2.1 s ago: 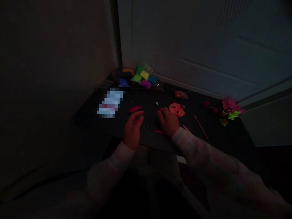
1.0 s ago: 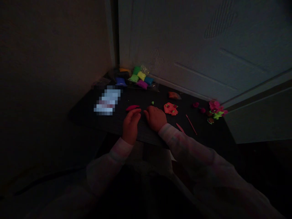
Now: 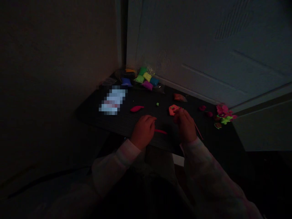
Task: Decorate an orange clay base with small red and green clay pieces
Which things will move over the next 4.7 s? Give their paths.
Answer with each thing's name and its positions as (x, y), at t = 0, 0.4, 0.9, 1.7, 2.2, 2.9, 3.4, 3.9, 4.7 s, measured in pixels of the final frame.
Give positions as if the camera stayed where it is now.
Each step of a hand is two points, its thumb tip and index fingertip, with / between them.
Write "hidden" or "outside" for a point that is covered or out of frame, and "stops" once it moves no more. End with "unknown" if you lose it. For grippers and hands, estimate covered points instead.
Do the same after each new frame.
thin red clay strip: (160, 131) (160, 131) (160, 131) (157, 133) stops
left hand: (155, 121)/(159, 118) (164, 114)/(166, 109) (165, 114)/(162, 109) (154, 138)/(157, 130) (155, 138)/(156, 132) (152, 139)/(154, 131) (150, 141)/(152, 130) (154, 144)/(157, 131) (150, 136)/(152, 132)
right hand: (180, 109)/(173, 114) (196, 128)/(189, 129) (196, 129)/(190, 131) (162, 145)/(161, 134) (160, 143)/(159, 134) (162, 143)/(162, 134) (163, 144)/(164, 135) (164, 145)/(165, 134) (167, 145)/(167, 135)

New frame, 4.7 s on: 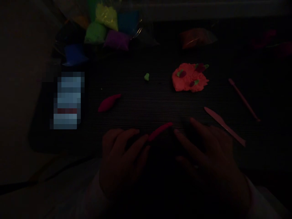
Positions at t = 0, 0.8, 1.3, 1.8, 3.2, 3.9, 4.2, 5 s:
thin red clay strip: (160, 130) (165, 122) (165, 122) (161, 126) stops
left hand: (144, 145)/(146, 137) (163, 148)/(164, 124) (162, 148)/(164, 124) (155, 151)/(157, 131) (166, 152)/(161, 125) (165, 152)/(160, 127) stops
right hand: (177, 154)/(174, 135) (168, 138)/(167, 117) (168, 140)/(168, 117) (165, 141)/(166, 119) (167, 140)/(164, 121) (163, 143)/(162, 123) (164, 143)/(161, 124) (165, 141)/(162, 124)

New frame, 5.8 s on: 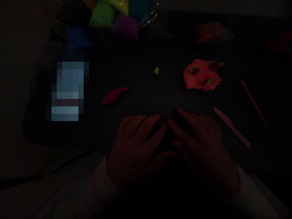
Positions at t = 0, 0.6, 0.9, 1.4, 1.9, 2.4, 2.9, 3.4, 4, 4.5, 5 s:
thin red clay strip: (166, 124) (162, 127) (164, 125) (161, 128) (162, 128) (158, 132) (160, 131) (156, 135) (157, 133) (153, 140) (152, 142)
left hand: (170, 151)/(166, 126) (169, 153)/(163, 129) (168, 154)/(163, 129) (165, 155)/(161, 132) (164, 156)/(160, 131) (161, 160)/(157, 137) (159, 161)/(157, 137) (158, 163)/(155, 140) (158, 164)/(155, 140) (151, 167)/(150, 147) (155, 165)/(154, 141)
right hand: (174, 140)/(169, 123) (170, 144)/(165, 127) (172, 142)/(168, 125) (169, 145)/(163, 128) (170, 145)/(165, 127) (165, 150)/(159, 132) (168, 148)/(162, 131) (163, 152)/(158, 134) (166, 148)/(160, 133) (161, 154)/(155, 139) (159, 162)/(151, 146)

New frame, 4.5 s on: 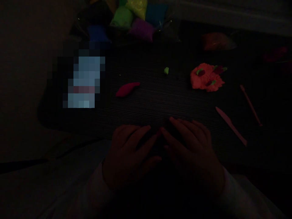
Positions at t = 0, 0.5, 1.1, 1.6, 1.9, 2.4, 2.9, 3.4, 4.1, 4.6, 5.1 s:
thin red clay strip: (159, 131) (158, 133) (157, 135) (170, 139) (183, 142) (200, 80) (194, 76) (198, 72) (208, 64) (214, 65) (212, 69)
left hand: (157, 155)/(156, 138) (161, 152)/(161, 132) (154, 161)/(157, 139) (152, 150)/(156, 138) (180, 148)/(188, 141) (199, 83)/(201, 79) (195, 84)/(200, 65) (196, 79)/(202, 59) (208, 64)/(217, 41) (211, 66)/(218, 45) (213, 72)/(219, 55)
right hand: (167, 144)/(162, 131) (165, 151)/(157, 138) (170, 144)/(165, 133) (169, 146)/(165, 140) (188, 148)/(184, 140) (277, 74)/(265, 68) (230, 85)/(224, 76) (224, 85)/(221, 75) stops

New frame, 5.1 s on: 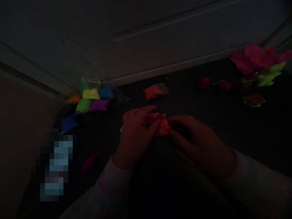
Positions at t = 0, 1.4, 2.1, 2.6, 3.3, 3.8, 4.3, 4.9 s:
left hand: (159, 121)/(156, 108) (159, 122)/(158, 111) (158, 122)/(158, 112) (153, 122)/(152, 110) (157, 124)/(157, 117) (158, 124)/(158, 118) (157, 122)/(157, 118) (119, 130)/(120, 122)
right hand: (171, 131)/(166, 121) (169, 127)/(166, 122) (164, 126)/(163, 124) (165, 126)/(164, 122) (164, 120)/(163, 112) (162, 119)/(159, 117) (162, 119)/(160, 117) (168, 116)/(166, 111)

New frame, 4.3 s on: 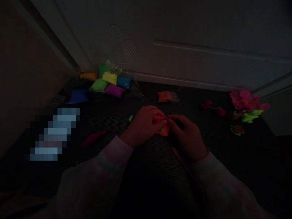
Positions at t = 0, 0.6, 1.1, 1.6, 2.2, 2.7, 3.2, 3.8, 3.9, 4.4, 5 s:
teardrop-shaped red clay lump: (94, 138) hidden hidden (94, 142) outside (112, 179) (101, 145) (100, 144) (99, 144) (103, 143) (95, 149)
small red clay bit: hidden hidden hidden hidden hidden outside (163, 204) (164, 185) (164, 183) (159, 188) (158, 195)
left hand: (164, 121)/(165, 118) (131, 117)/(132, 111) (110, 127)/(108, 117) (104, 145)/(104, 139) outside outside (108, 142)/(111, 140) (105, 141)/(111, 131) (105, 141)/(111, 134) (110, 142)/(111, 131) (103, 146)/(103, 131)
right hand: (169, 121)/(166, 118) (174, 119)/(172, 115) (176, 119)/(174, 116) (180, 118)/(178, 114) outside outside (157, 201)/(158, 200) (159, 189)/(159, 180) (161, 187)/(160, 183) (157, 189)/(158, 184) (156, 190)/(161, 194)

